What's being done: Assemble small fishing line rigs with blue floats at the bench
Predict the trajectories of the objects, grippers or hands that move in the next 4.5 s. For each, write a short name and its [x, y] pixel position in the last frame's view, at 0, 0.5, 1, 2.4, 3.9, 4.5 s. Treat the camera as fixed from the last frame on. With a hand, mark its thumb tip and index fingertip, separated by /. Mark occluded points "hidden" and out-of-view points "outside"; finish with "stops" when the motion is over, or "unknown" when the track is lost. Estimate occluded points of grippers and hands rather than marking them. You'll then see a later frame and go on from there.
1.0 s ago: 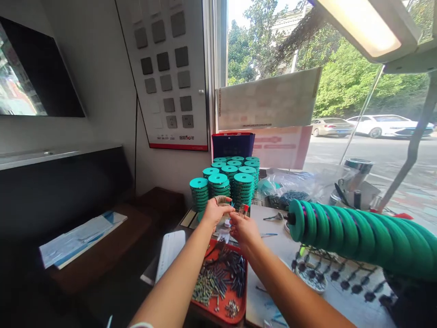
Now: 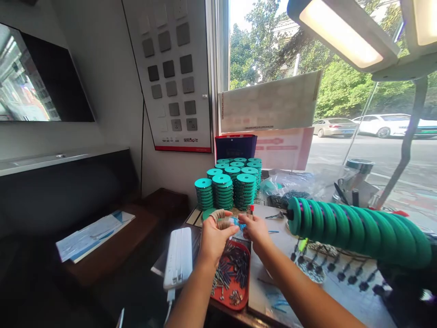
lighter with red button: [250, 211] [270, 272] [272, 273] [267, 274] [273, 281] [265, 284]
bunch of small blue floats: [239, 225] [245, 283] [248, 286] [247, 290] [237, 290] [239, 293]
left hand: [242, 226]/[230, 214] [254, 282]/[241, 260] [257, 291]/[244, 265] [257, 294]/[245, 271] [241, 288]/[229, 269] [248, 299]/[235, 276]
right hand: [239, 211]/[237, 213] [247, 282]/[247, 280] [249, 280]/[250, 286] [248, 287]/[251, 288] [251, 286]/[248, 289] [240, 289]/[243, 300]

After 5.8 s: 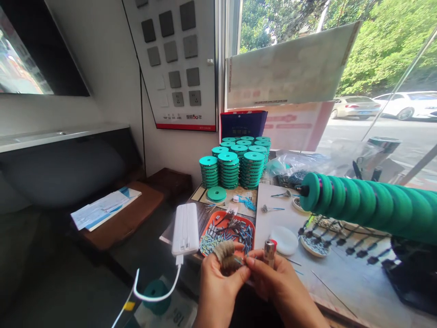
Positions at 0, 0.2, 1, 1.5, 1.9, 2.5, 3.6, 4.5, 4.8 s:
lighter with red button: [269, 253] [269, 253] [283, 256] [280, 258] [280, 261] [262, 279] [279, 297] [276, 317] [276, 319]
bunch of small blue floats: [242, 262] [242, 262] [247, 258] [247, 258] [246, 257] [247, 289] [250, 307] [249, 327] [249, 327]
left hand: [253, 266]/[243, 249] [252, 263]/[241, 247] [249, 259]/[236, 242] [252, 257]/[236, 245] [249, 258]/[234, 246] [256, 294]/[240, 262] [253, 312]/[238, 276] outside/[237, 299] outside/[237, 300]
right hand: [246, 256]/[245, 265] [245, 258]/[243, 260] [253, 251]/[255, 260] [250, 252]/[249, 257] [251, 253]/[248, 258] [252, 292]/[250, 297] [254, 305]/[252, 296] [248, 327]/[249, 315] [248, 321]/outside

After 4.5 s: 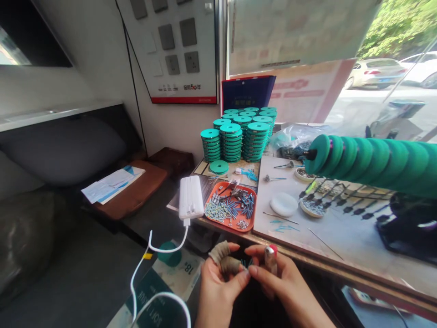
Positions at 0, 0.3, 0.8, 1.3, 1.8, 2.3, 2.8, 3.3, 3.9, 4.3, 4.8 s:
lighter with red button: [270, 259] [271, 260] [272, 259] [245, 267] [213, 283] stops
bunch of small blue floats: [247, 267] [247, 267] [246, 268] [220, 276] [197, 283] [199, 284] [201, 284] [202, 284] [204, 286] [204, 286] [206, 291]
left hand: [252, 269]/[236, 248] [253, 271]/[237, 249] [249, 271]/[233, 250] [219, 279]/[206, 261] [197, 285]/[187, 270] [199, 286]/[189, 270] [201, 286]/[190, 270] [201, 286]/[191, 270] [204, 289]/[193, 271] [204, 289]/[193, 271] [207, 294]/[197, 273]
right hand: [246, 266]/[247, 260] [246, 263]/[249, 269] [251, 261]/[249, 259] [233, 267]/[225, 274] [210, 264]/[218, 298] [211, 265]/[221, 299] [210, 265]/[221, 301] [210, 266]/[222, 298] [209, 267]/[223, 297] stops

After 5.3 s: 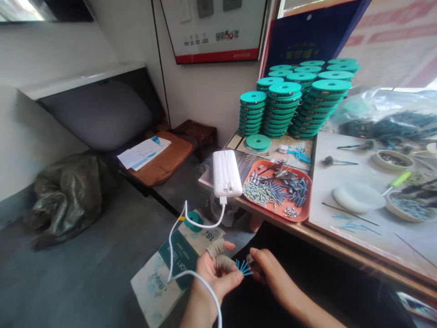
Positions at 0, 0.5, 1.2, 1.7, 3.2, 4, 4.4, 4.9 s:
lighter with red button: [252, 261] [254, 266] [253, 265] [253, 264] [253, 271] [251, 270] [265, 263] [280, 253]
bunch of small blue floats: [243, 269] [246, 273] [247, 274] [247, 274] [250, 287] [250, 288] [256, 277] hidden
left hand: [246, 274]/[231, 247] [248, 280]/[235, 246] [249, 281]/[238, 246] [248, 283]/[238, 247] [251, 300]/[246, 257] [252, 301]/[247, 256] [250, 281]/[248, 249] [276, 290]/[284, 286]
right hand: [247, 248]/[258, 274] [249, 249]/[256, 273] [250, 251]/[256, 272] [249, 252]/[261, 279] [250, 258]/[258, 285] [249, 256]/[257, 283] [254, 261]/[257, 285] [272, 283]/[277, 300]

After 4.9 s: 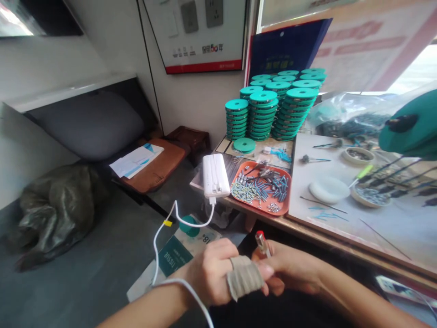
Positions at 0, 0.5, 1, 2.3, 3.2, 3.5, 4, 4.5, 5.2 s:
lighter with red button: [263, 245] [265, 235] [275, 231] [291, 242] [294, 249] [294, 248] [296, 241] [291, 245] [281, 240]
left hand: [257, 276]/[265, 274] [260, 276]/[292, 277] [263, 253]/[284, 246] [276, 252]/[276, 262] [268, 249]/[271, 251] [266, 249]/[268, 255] [265, 252]/[267, 255] [270, 247]/[275, 253] [280, 255]/[280, 251]
right hand: [256, 272]/[261, 288] [256, 265]/[263, 267] [263, 255]/[273, 257] [268, 244]/[270, 254] [268, 246]/[267, 247] [267, 246]/[268, 250] [275, 244]/[277, 250] [264, 243]/[264, 251] [264, 246]/[266, 248]

